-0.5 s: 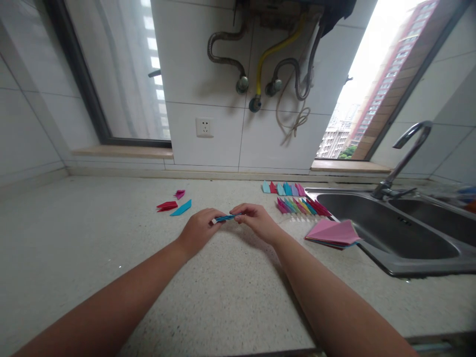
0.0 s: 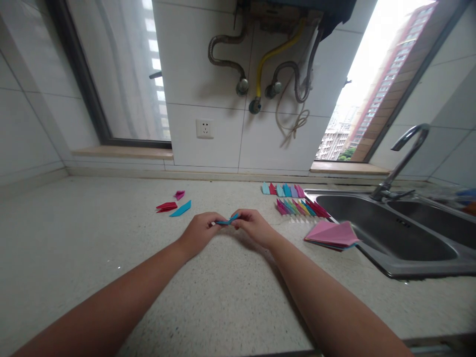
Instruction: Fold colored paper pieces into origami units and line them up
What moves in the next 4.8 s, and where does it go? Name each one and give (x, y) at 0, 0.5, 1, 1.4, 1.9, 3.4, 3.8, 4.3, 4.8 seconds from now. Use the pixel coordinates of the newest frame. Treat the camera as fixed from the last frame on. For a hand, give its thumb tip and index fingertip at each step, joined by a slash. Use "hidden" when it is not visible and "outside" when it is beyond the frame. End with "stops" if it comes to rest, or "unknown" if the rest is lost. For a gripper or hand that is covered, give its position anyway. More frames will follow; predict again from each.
left hand: (223, 225)/(229, 225) (228, 227)/(230, 225) (221, 220)/(223, 217) (225, 222)/(223, 220) (225, 220)/(221, 213) (226, 217)/(225, 217) (228, 220)/(227, 222) (228, 223)/(228, 227) (229, 224)/(226, 219)
right hand: (232, 223)/(231, 224) (232, 220)/(234, 222) (234, 215)/(234, 213) (233, 215)/(232, 214) (232, 217)/(232, 216) (229, 218)/(228, 216) (229, 218)/(228, 220) (228, 221)/(228, 223) (230, 217)/(229, 213)

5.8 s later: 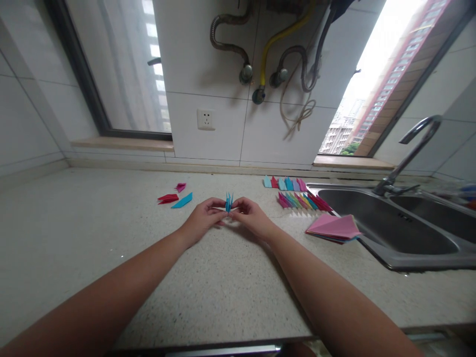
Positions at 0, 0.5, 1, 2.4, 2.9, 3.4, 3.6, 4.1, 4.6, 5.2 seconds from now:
blue origami crane: (228, 204) (232, 202) (229, 205) (266, 177) (273, 183) stops
left hand: (228, 213)/(226, 205) (228, 211)/(230, 204) (221, 201)/(221, 201) (265, 170)/(263, 171) (272, 176)/(272, 177) (276, 178)/(274, 179) (276, 179)/(274, 180) (276, 179)/(274, 179) (276, 175)/(274, 177) (247, 180)/(246, 184)
right hand: (230, 215)/(232, 208) (231, 214)/(236, 206) (234, 216)/(235, 208) (272, 188)/(265, 194) (280, 189)/(272, 192) (271, 189)/(265, 192) (268, 188)/(264, 192) stops

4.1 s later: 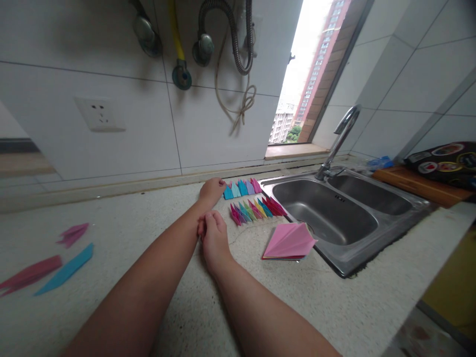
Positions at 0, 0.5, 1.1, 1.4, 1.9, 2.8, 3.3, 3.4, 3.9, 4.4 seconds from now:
magenta origami crane: (74, 234) (74, 234) (74, 234) (74, 234) (74, 234) (75, 230) (79, 228) (84, 225) (164, 218) (172, 226)
left hand: (226, 185)/(225, 185) (225, 181)/(223, 183) (176, 208)/(178, 212) (40, 242)/(51, 237) outside/(17, 248) outside outside/(5, 248) outside/(7, 248) outside/(13, 248) (37, 235)/(59, 237)
right hand: (207, 213)/(201, 219) (210, 213)/(204, 219) (205, 214)/(201, 220) (197, 218)/(194, 224) (181, 229)/(180, 239) (56, 243)/(58, 236) (56, 243)/(56, 235) (65, 240)/(56, 231) (162, 230)/(154, 221) (176, 223)/(172, 221)

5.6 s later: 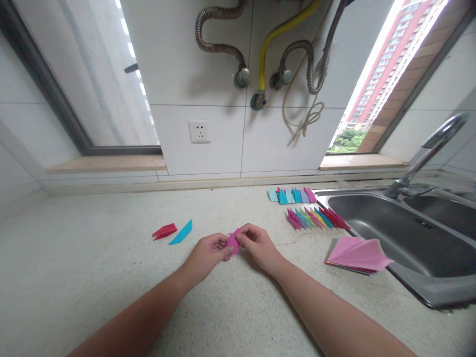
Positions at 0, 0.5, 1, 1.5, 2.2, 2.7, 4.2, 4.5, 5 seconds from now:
left hand: (235, 247)/(236, 246) (233, 247)/(233, 250) (234, 250)/(232, 251) (234, 252)/(234, 254) (228, 241)/(233, 249) (226, 237)/(228, 240) (229, 243)/(227, 242) stops
right hand: (237, 235)/(237, 237) (236, 238)/(239, 244) (234, 239)/(234, 243) (236, 239)/(239, 247) (239, 230)/(236, 235) (238, 232)/(237, 227) (230, 243)/(230, 245) (230, 245)/(229, 246) (231, 246)/(236, 242)

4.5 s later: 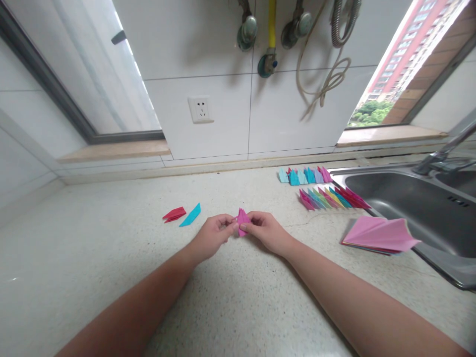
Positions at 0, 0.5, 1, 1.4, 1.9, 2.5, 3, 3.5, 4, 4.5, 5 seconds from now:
magenta origami crane: (242, 222) (242, 223) (237, 218) (235, 221) (239, 224) (235, 215) (237, 211) (237, 212) (237, 211) (239, 212) (251, 197)
left hand: (239, 225)/(239, 230) (239, 225)/(241, 231) (237, 221)/(238, 220) (242, 229)/(240, 226) (243, 232)/(240, 230) (232, 213)/(238, 215) (238, 221)/(242, 216) (236, 220)/(240, 218) (235, 218)/(237, 213) (230, 213)/(229, 208) (250, 197)/(246, 194)
right hand: (240, 226)/(239, 228) (241, 227)/(246, 224) (243, 220)/(244, 222) (242, 223)/(243, 228) (242, 227)/(242, 233) (239, 226)/(241, 221) (244, 219)/(242, 215) (242, 222)/(240, 217) (244, 220)/(245, 216) (249, 214)/(249, 213) (279, 194)/(274, 195)

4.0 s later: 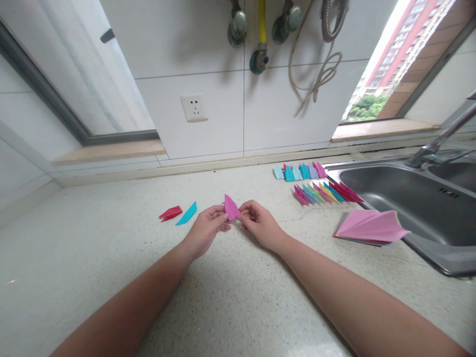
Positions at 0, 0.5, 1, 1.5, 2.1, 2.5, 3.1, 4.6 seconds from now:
magenta origami crane: (231, 208) (233, 209) (241, 193) (272, 171) (280, 176) stops
left hand: (229, 214)/(231, 209) (224, 210)/(223, 205) (243, 194)/(240, 191) (275, 167)/(272, 166) (281, 172)/(277, 171) (280, 173)/(278, 171) (282, 177)/(276, 178) (293, 189)/(293, 186)
right hand: (239, 216)/(239, 212) (244, 210)/(243, 210) (272, 190)/(268, 191) (287, 186)/(279, 187) (283, 187)/(280, 190) (281, 187)/(277, 191) stops

